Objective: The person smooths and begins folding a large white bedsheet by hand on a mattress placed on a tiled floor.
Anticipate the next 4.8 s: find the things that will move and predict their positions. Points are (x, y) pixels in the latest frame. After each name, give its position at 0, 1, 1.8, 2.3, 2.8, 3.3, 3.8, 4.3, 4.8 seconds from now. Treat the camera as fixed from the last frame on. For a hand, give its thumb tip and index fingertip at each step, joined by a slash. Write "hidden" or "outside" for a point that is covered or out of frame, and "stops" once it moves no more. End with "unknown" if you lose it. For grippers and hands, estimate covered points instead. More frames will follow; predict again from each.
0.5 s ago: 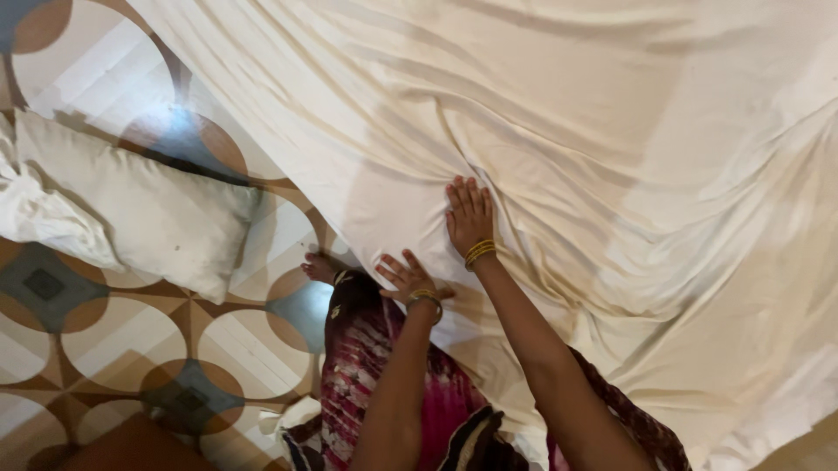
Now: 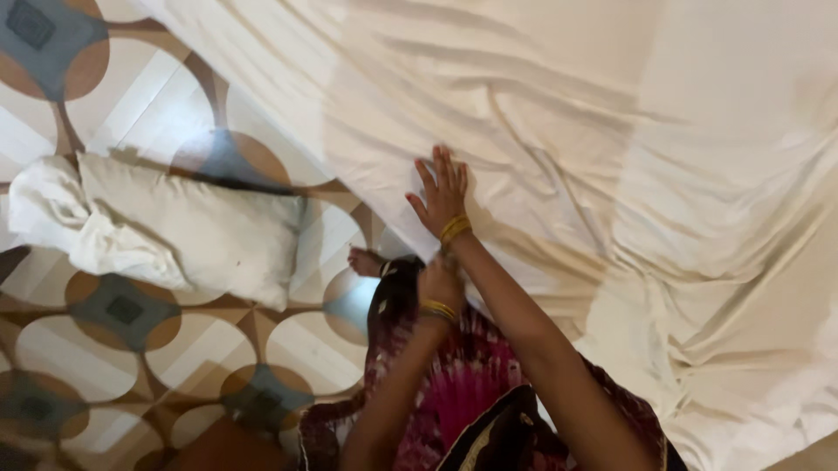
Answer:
large white bedsheet: (576, 170) (523, 116) (535, 115) (548, 89) (547, 19) outside outside outside outside
left hand: (463, 274)/(454, 253) (363, 146)/(310, 68) (360, 149)/(311, 66) (361, 151)/(312, 70) (343, 114)/(309, 79) outside outside outside outside
right hand: (407, 195)/(418, 158) (378, 180)/(394, 147) (378, 183)/(391, 147) (378, 183)/(390, 148) (387, 146)/(400, 144) (306, 4)/outside outside outside outside

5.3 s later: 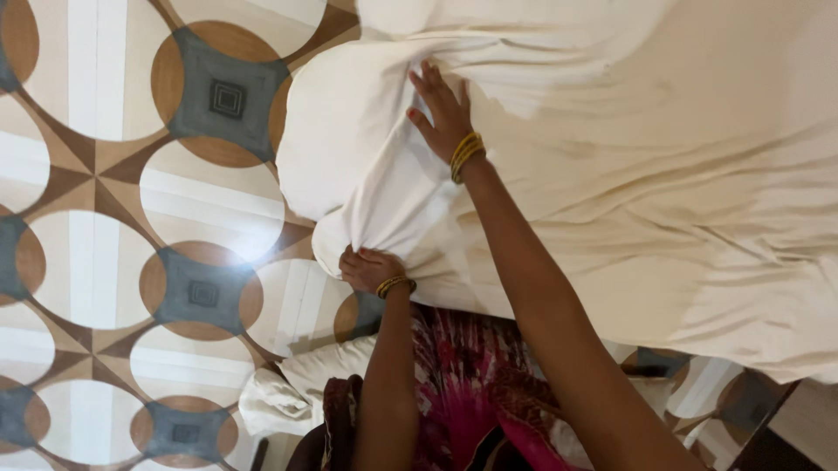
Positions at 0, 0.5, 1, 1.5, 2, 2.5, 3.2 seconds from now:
large white bedsheet: (602, 164) (608, 182) (593, 187) (584, 189) (587, 192) (587, 201) (586, 204)
left hand: (360, 249)/(349, 248) (350, 247)/(341, 239) (353, 171)/(347, 172) (310, 152)/(306, 155) (424, 214)/(426, 195) (455, 263)/(454, 228) (444, 247)/(444, 217)
right hand: (409, 111)/(414, 70) (422, 263)/(429, 232) (420, 264)/(425, 234) (421, 265)/(425, 236) (464, 230)/(474, 210) (494, 177)/(486, 169) (473, 262)/(490, 234)

